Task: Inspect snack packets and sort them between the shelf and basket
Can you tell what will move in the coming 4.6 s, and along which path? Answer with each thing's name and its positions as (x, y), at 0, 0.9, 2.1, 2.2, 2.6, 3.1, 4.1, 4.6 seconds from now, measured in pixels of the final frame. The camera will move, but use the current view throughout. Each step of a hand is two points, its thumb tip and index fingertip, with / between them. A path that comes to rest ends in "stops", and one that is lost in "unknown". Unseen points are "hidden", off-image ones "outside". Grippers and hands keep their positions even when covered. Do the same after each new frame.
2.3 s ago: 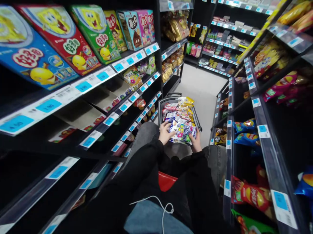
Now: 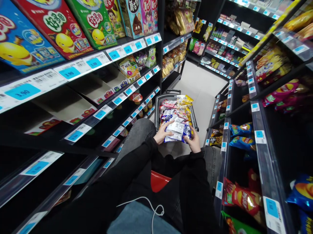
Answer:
purple and white snack packets: (178, 131) (179, 135) (180, 138) (181, 139) (179, 136) (178, 137) (177, 145) (177, 142)
right hand: (184, 136)/(188, 128) (189, 134)/(188, 135) (193, 134)/(194, 134) (195, 134)/(194, 133) (193, 137)/(192, 131) (192, 135)/(191, 133) (187, 139)/(184, 137) (187, 135)/(186, 139)

